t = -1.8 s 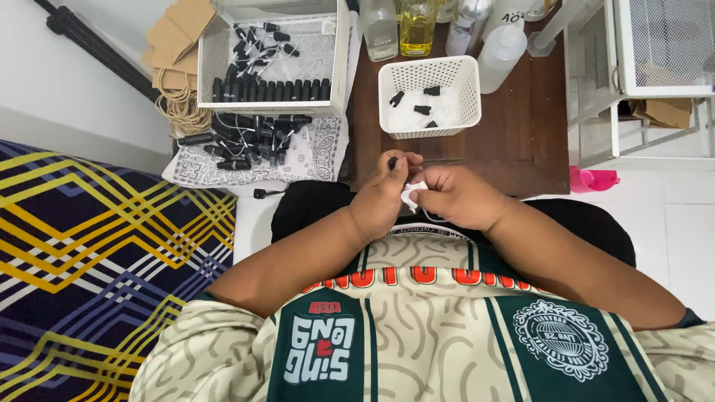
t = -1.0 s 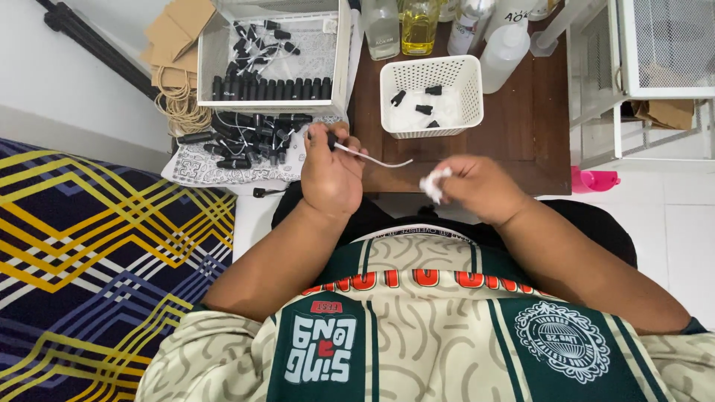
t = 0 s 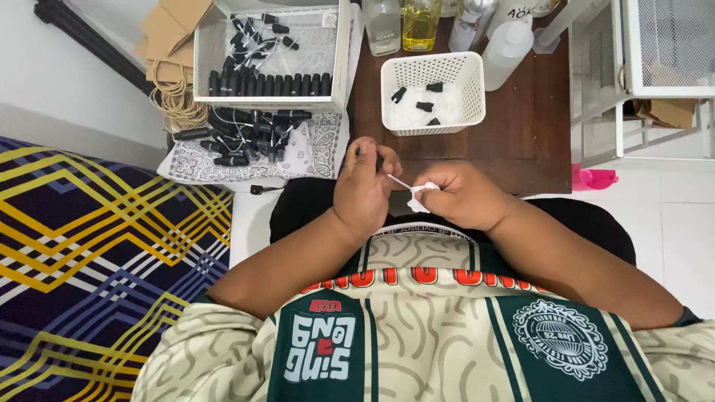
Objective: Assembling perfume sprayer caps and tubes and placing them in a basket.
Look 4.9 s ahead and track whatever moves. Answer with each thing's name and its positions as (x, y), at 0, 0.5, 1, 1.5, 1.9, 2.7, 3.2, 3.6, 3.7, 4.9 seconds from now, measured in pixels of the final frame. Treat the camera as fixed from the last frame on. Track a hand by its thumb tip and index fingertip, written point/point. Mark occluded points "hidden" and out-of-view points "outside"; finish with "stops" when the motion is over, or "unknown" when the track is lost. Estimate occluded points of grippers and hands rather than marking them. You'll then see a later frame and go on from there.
crumpled white tissue: (421, 197) (424, 186) (423, 189) (423, 209) (430, 176) (452, 166) (426, 171) (410, 197) (413, 192) (427, 164)
black sprayer head with tube: (375, 162) (380, 160) (368, 159) (351, 154) (383, 169) (373, 161) (373, 150) (348, 149) (348, 149) (407, 157)
left hand: (364, 141)/(373, 149) (410, 167)/(390, 155) (396, 155)/(376, 155) (383, 145)/(361, 146) (421, 177)/(394, 166) (400, 162)/(385, 157) (390, 154)/(383, 158) (361, 138)/(354, 148) (360, 137)/(354, 145) (407, 156)/(406, 141)
right hand: (419, 195)/(409, 190) (424, 181)/(421, 178) (420, 183)/(417, 182) (422, 210)/(417, 205) (421, 182)/(415, 170) (443, 170)/(443, 163) (418, 154)/(413, 155) (390, 204)/(392, 201) (392, 196)/(391, 197) (432, 167)/(423, 142)

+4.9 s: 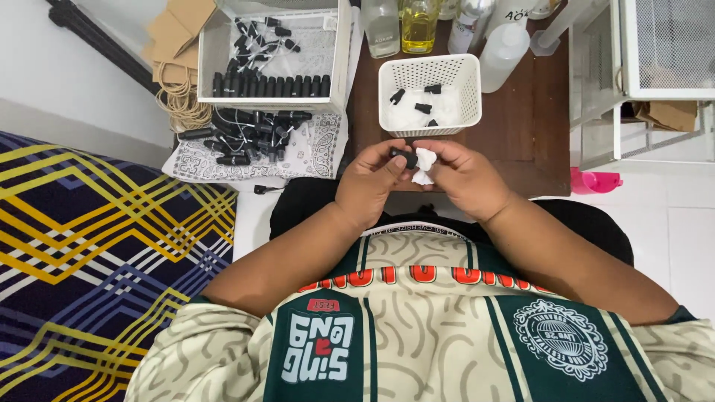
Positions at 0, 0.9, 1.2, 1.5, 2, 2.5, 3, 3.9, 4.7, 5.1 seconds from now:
crumpled white tissue: (423, 165) (447, 202) (434, 200) (433, 198) (432, 200) (431, 202) (441, 197) (451, 158) (447, 165) (452, 164)
black sprayer head with tube: (403, 157) (427, 180) (378, 150) (346, 149) (340, 157) (343, 159) (417, 203) (437, 105) stops
left hand: (403, 157)/(402, 141) (434, 192)/(443, 169) (389, 154)/(396, 148) (340, 148)/(354, 145) (333, 146)/(343, 155) (336, 148)/(346, 153) (422, 183)/(424, 200) (360, 156)/(362, 173) (286, 139)/(285, 130) (233, 112)/(238, 109)
right hand: (427, 168)/(419, 143) (441, 191)/(441, 214) (431, 198)/(431, 208) (430, 197)/(427, 207) (429, 198)/(425, 205) (430, 200)/(425, 205) (425, 201)/(427, 203) (439, 139)/(440, 146) (437, 146)/(440, 155) (444, 154)/(438, 147)

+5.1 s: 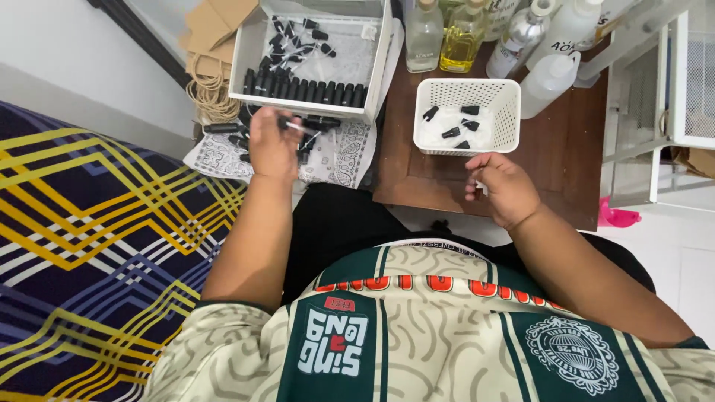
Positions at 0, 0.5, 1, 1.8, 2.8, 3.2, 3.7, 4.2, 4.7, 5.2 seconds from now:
crumpled white tissue: (480, 185) (479, 208) (486, 222) (554, 168) (542, 184) (541, 190) (541, 190) (545, 190) (540, 180) (534, 167)
black sprayer head with tube: (283, 122) (447, 213) (453, 222) (402, 173) (322, 144) (319, 146) (321, 144) (326, 145) (328, 148) (388, 148)
left hand: (265, 111)/(270, 109) (450, 224)/(461, 200) (457, 234)/(450, 220) (401, 181)/(413, 179) (302, 130)/(331, 144) (309, 136)/(321, 143) (311, 134)/(323, 140) (314, 131)/(326, 140) (317, 133)/(327, 141) (386, 151)/(397, 140)
right hand: (473, 174)/(468, 166) (449, 205)/(461, 220) (457, 220)/(466, 229) (535, 153)/(529, 160) (530, 170)/(543, 184) (527, 178)/(535, 195) (528, 178)/(535, 193) (537, 174)/(537, 190) (538, 174)/(538, 188) (535, 178)/(538, 148)

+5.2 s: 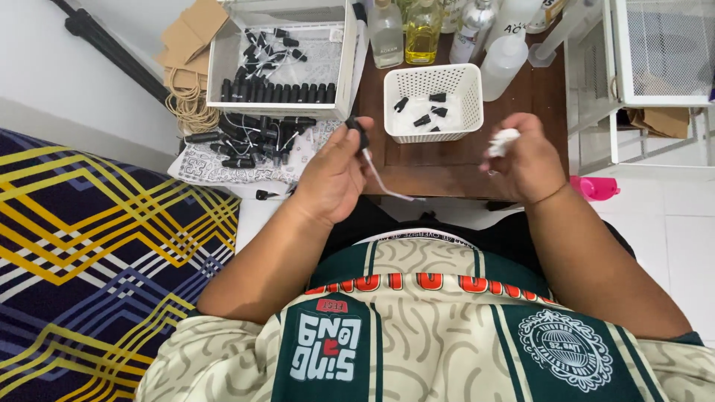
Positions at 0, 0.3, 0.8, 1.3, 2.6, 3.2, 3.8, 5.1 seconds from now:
crumpled white tissue: (502, 142) (429, 188) (430, 196) (443, 199) (456, 189) (439, 192) (476, 133) (409, 178)
black sprayer head with tube: (357, 133) (410, 169) (409, 169) (368, 148) (406, 195) (399, 186) hidden hidden
left hand: (356, 136)/(365, 124) (419, 175)/(425, 161) (416, 173)/(420, 165) (368, 145)/(374, 141) (424, 198)/(419, 200) (413, 185)/(413, 188) (385, 176)/(388, 184) (397, 177)/(402, 177)
right hand: (503, 152)/(503, 123) (428, 185)/(422, 179) (422, 197)/(421, 198) (435, 201)/(432, 200) (448, 167)/(445, 174) (430, 173)/(427, 175) (471, 112)/(468, 120) (417, 188)/(402, 170)

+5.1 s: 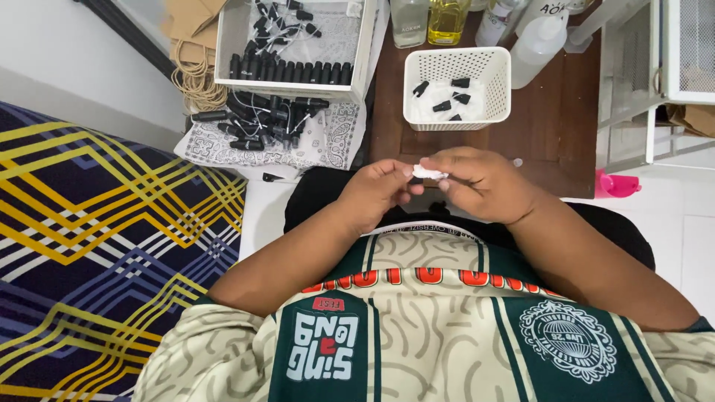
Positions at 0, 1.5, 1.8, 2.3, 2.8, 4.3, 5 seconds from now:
crumpled white tissue: (428, 173) (450, 182) (452, 173) (505, 111) (523, 170) (468, 178) (496, 186)
black sprayer head with tube: hidden (417, 178) (429, 164) (439, 95) stops
left hand: (413, 170)/(418, 170) (425, 176)/(425, 171) (418, 162)/(410, 137) (388, 163)/(397, 129) (400, 192)/(415, 169) (318, 136)/(320, 118) (317, 128)/(314, 117)
right hand: (436, 184)/(421, 164) (441, 177)/(435, 175) (447, 170)/(443, 170) (498, 106)/(502, 102) (509, 169)/(513, 174) (455, 168)/(456, 175) (479, 165)/(479, 170)

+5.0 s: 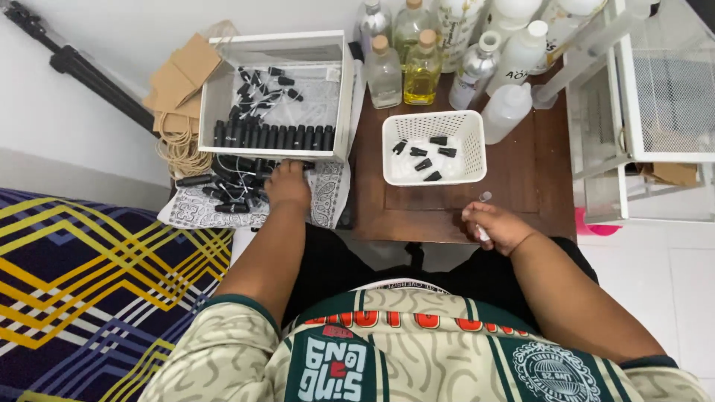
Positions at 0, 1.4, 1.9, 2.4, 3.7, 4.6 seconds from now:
crumpled white tissue: (481, 232) (464, 207) (466, 178) (443, 199) (424, 220) (427, 227)
slim black perfume bottle: hidden (320, 170) (337, 161) (425, 203) (419, 205) (418, 210)
left hand: (301, 179)/(298, 168) (313, 178)/(305, 166) (331, 162)/(336, 156) (420, 209)/(425, 185) (404, 206)/(409, 190) (417, 225)/(419, 198)
right hand: (463, 211)/(464, 216) (467, 196)/(468, 195) (467, 186)/(468, 167) (441, 201)/(438, 188) (423, 232)/(425, 221) (423, 235)/(421, 229)

